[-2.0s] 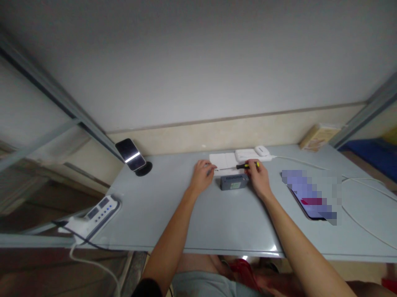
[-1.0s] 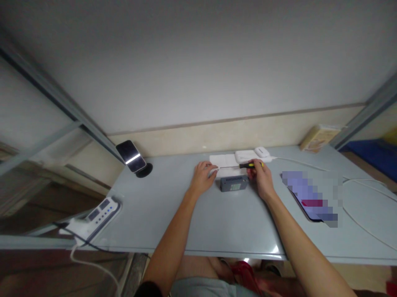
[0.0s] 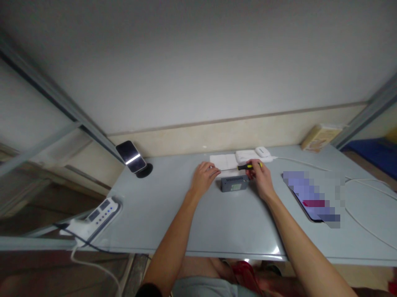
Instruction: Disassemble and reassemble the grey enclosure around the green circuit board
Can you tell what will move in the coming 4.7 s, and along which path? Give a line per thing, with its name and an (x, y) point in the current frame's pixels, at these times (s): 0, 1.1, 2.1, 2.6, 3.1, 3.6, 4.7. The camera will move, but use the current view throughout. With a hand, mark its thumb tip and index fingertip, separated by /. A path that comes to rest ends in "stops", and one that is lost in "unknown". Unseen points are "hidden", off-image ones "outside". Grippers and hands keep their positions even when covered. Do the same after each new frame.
grey enclosure: (234, 184) (235, 184) (235, 184) (240, 189) (241, 193) (241, 189) (237, 186)
black and yellow screwdriver: (243, 167) (250, 170) (256, 157) (264, 167) (263, 169) (262, 169) (241, 168)
left hand: (220, 172)/(220, 172) (227, 179)/(232, 176) (226, 181)/(229, 173) (234, 185)/(234, 180) (236, 192)/(237, 182) (236, 197)/(234, 183) (214, 170)/(217, 169)
right hand: (252, 159)/(248, 164) (262, 159)/(255, 163) (271, 150)/(263, 153) (282, 159)/(272, 164) (280, 160)/(270, 165) (278, 160)/(268, 165) (247, 166)/(244, 165)

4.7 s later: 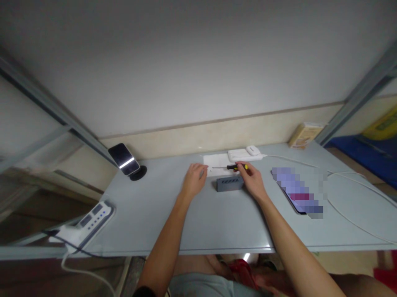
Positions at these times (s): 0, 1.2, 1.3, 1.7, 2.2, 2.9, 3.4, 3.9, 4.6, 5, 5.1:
black and yellow screwdriver: (233, 167) (235, 169) (235, 169) (260, 170) (267, 171) (249, 155) (247, 162) (243, 164) (258, 170) (250, 166) (247, 166)
left hand: (207, 169)/(210, 169) (214, 173)/(214, 174) (215, 172)/(214, 174) (224, 179)/(222, 164) (234, 187)/(235, 178) (232, 186)/(239, 178) (218, 174)/(222, 165) (223, 181)/(224, 174) (231, 195)/(234, 185) (224, 178)/(226, 175) (225, 178)/(227, 176)
right hand: (237, 164)/(235, 164) (244, 163)/(239, 164) (245, 162)/(239, 163) (278, 162)/(268, 165) (280, 161)/(275, 165) (250, 144)/(251, 140) (252, 156)/(253, 159) (248, 159)/(249, 160) (265, 158)/(266, 163) (259, 155)/(259, 160) (255, 156)/(255, 160)

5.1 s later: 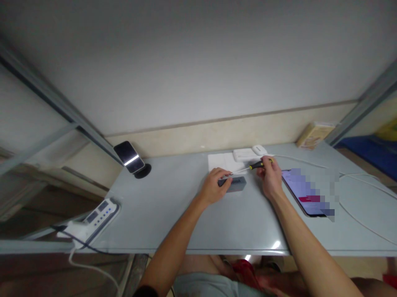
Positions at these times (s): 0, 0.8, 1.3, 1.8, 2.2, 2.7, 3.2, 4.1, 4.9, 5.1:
black and yellow screwdriver: (254, 166) (252, 165) (251, 164) (272, 168) (267, 168) (261, 167) (252, 168) (241, 168) (234, 174) (235, 173)
left hand: (231, 178)/(233, 176) (226, 170)/(230, 174) (227, 170)/(229, 171) (236, 182)/(237, 178) (237, 183)/(241, 178) (237, 183)/(241, 178) (236, 183)/(242, 178) (206, 175)/(210, 176) (206, 182)/(212, 179) (211, 182)/(213, 179)
right hand: (263, 156)/(262, 160) (262, 156)/(261, 159) (262, 157)/(260, 158) (284, 155)/(283, 161) (279, 156)/(278, 160) (269, 157)/(269, 159) (263, 157)/(261, 163) (249, 164)/(248, 164) (240, 168)/(237, 169) (242, 167)/(239, 168)

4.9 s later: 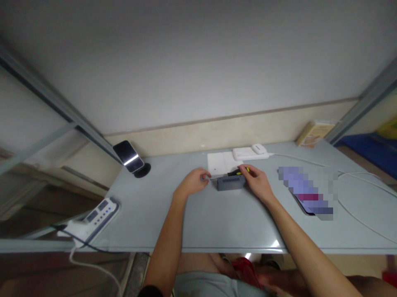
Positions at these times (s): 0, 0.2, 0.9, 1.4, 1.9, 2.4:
black and yellow screwdriver: (233, 173) (234, 172) (238, 169) (242, 165) (248, 163) (250, 163)
left hand: (206, 181)/(212, 178) (210, 180)/(212, 178) (214, 175)/(214, 176) (220, 173)/(221, 175) (222, 170)/(222, 172) (222, 170)/(221, 171)
right hand: (240, 167)/(237, 168) (242, 166)/(238, 167) (246, 164)/(242, 165) (251, 159)/(249, 159) (261, 155)/(258, 156) (263, 155)/(260, 156)

